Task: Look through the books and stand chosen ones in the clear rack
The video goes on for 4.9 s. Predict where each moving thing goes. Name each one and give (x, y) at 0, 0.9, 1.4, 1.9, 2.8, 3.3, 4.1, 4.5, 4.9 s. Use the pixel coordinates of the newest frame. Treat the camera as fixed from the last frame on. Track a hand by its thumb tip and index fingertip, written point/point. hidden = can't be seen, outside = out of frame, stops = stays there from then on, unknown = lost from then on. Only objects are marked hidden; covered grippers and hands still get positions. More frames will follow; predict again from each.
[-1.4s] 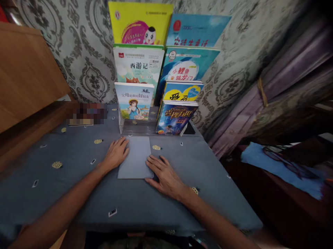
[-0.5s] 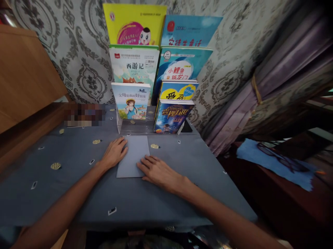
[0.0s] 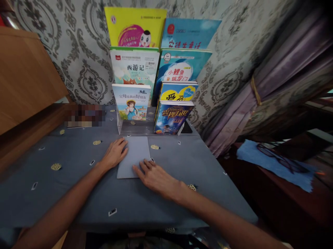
thin gray book: (134, 156) (136, 152) (139, 151) (135, 138) (134, 137) (133, 138) (132, 139) (130, 131) (126, 87)
left hand: (127, 148)/(128, 143) (122, 150)/(130, 146) (123, 148)/(129, 146) (120, 140)/(125, 141) (123, 141)/(122, 145) (126, 144)/(127, 142) (127, 145)/(126, 140) (125, 136)/(124, 132) (117, 90)/(118, 97)
right hand: (144, 174)/(133, 167) (149, 169)/(139, 162) (148, 161)/(145, 154) (141, 140)/(139, 135) (144, 141)/(143, 143) (145, 143)/(141, 144) (144, 146)/(140, 143) (143, 138)/(141, 138) (141, 97)/(140, 100)

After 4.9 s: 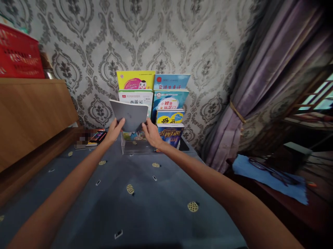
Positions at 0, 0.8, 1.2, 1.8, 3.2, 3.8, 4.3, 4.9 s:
thin gray book: (131, 116) (133, 120) (133, 124) (134, 126) stops
left hand: (124, 118)/(124, 123) (121, 119)/(118, 124) (121, 122)/(121, 125) (123, 125)/(121, 125) (121, 119)/(119, 110) (120, 121)/(120, 114) (121, 122)/(122, 120) (113, 149)/(116, 147)
right hand: (142, 123)/(141, 125) (144, 124)/(143, 127) (143, 128)/(143, 129) (145, 131)/(145, 125) (141, 124)/(148, 113) (141, 126)/(147, 115) (143, 129)/(146, 118) (141, 162)/(138, 151)

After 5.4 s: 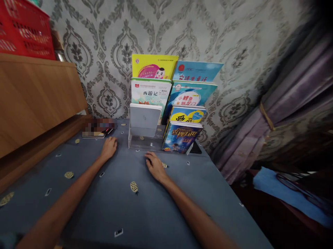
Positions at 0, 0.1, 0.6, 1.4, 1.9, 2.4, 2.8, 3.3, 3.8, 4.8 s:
black book with colorful pictures: (99, 128) (99, 128) (100, 126) (101, 140) (101, 140) (102, 144) (103, 150) (108, 162) (117, 174) (141, 179)
left hand: (115, 142)/(118, 141) (111, 137)/(112, 135) (107, 134)/(109, 130) (115, 150)/(112, 147) (103, 138)/(100, 132) (102, 142)/(101, 135) (102, 149)/(104, 143) (106, 157)/(111, 152) (117, 163)/(122, 161) (139, 165)/(146, 164)

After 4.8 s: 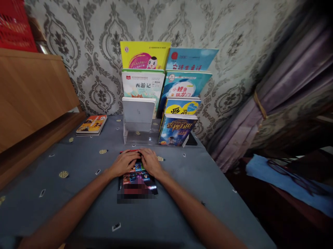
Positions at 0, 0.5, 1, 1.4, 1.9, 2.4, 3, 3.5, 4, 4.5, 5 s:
black book with colorful pictures: (137, 174) (136, 173) (136, 173) (135, 172) (135, 175) (135, 175) (134, 174) (134, 174) (136, 172) (136, 162) (136, 162)
left hand: (136, 160)/(142, 158) (122, 152)/(126, 153) (122, 151)/(126, 151) (124, 153)/(128, 153) (139, 158)/(143, 156) (142, 158)/(147, 154) (140, 159)/(147, 157) (143, 166)/(151, 166) (148, 206)/(154, 183) (146, 186)/(151, 172) (145, 179)/(150, 169)
right hand: (142, 156)/(137, 152) (142, 156)/(137, 151) (142, 156)/(140, 151) (146, 156)/(141, 152) (150, 156)/(144, 150) stops

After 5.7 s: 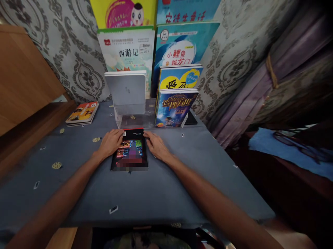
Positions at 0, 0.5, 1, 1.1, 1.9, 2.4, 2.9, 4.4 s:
left hand: (123, 136)/(126, 132) (128, 135)/(132, 132) (138, 133)/(144, 131) (138, 134)/(144, 131) (138, 138)/(144, 136) (143, 163)/(147, 154) (142, 169)/(148, 162) (123, 177)/(131, 171)
right hand: (148, 141)/(142, 132) (148, 139)/(144, 126) (149, 139)/(145, 125) (149, 139)/(144, 126) (149, 139)/(145, 126) (148, 139)/(143, 129) (147, 140)/(141, 133) (142, 143)/(136, 141)

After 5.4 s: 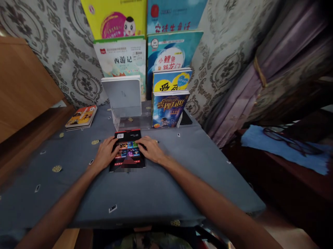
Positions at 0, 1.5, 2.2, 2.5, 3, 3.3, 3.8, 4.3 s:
black book with colorful pictures: (127, 149) (104, 164) (105, 159) (105, 158) (104, 159) (105, 163) (111, 156) (109, 155)
left hand: (119, 145)/(119, 139) (115, 147)/(116, 143) (130, 157)/(127, 152) (127, 156)/(127, 152) (128, 158)/(128, 152) (99, 157)/(102, 151) (106, 166)/(104, 157) (114, 175)/(117, 167)
right hand: (139, 145)/(133, 143) (127, 158)/(126, 151) (137, 146)/(132, 142) (137, 146)/(133, 141) (133, 158)/(126, 153) (132, 162)/(126, 158) (130, 150)/(125, 142) (129, 155)/(121, 151)

